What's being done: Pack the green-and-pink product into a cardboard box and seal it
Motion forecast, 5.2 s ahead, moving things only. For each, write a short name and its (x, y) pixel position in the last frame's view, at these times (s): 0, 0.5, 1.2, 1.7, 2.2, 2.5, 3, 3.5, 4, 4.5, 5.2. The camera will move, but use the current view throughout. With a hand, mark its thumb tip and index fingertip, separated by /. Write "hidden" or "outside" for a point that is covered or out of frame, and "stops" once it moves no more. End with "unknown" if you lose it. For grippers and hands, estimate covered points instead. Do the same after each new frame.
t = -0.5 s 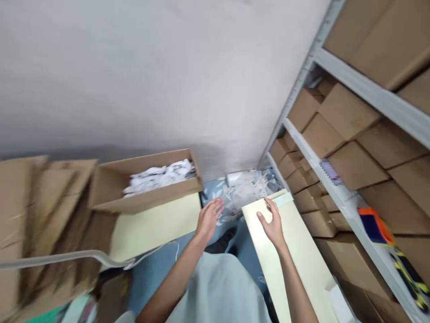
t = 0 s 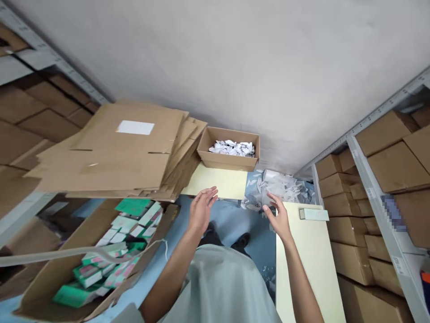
brown cardboard box with white label: (116, 148) (116, 148) (102, 155) (107, 144) (230, 163) (283, 217) (332, 279) (321, 302) outside (345, 302) (347, 300)
left hand: (211, 191)/(210, 193) (105, 200)/(113, 201) (54, 201)/(59, 199) (63, 186)/(58, 188) (188, 167)/(194, 166) (257, 189)/(257, 185) (319, 231)/(311, 225) (330, 257)/(322, 254) (333, 295)/(316, 273) (350, 263)/(340, 258) (344, 273)/(348, 271)
right hand: (264, 206)/(266, 195) (176, 199)/(181, 192) (114, 181)/(139, 184) (110, 189)/(136, 189) (278, 230)/(283, 226) (346, 307)/(352, 302) outside outside outside outside outside

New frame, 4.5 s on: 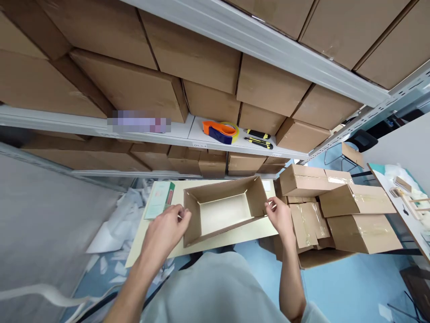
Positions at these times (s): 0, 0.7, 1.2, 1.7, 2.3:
brown cardboard box with white label: (225, 210) (225, 204) (228, 202) (226, 206) (225, 204)
left hand: (187, 211)/(183, 221) (197, 219)/(201, 204) (209, 220)/(206, 207) (208, 200)/(201, 180) (203, 200)/(197, 190)
right hand: (266, 204)/(265, 204) (250, 205)/(250, 200) (252, 215)/(252, 206) (250, 201)/(259, 184) (251, 199)/(254, 198)

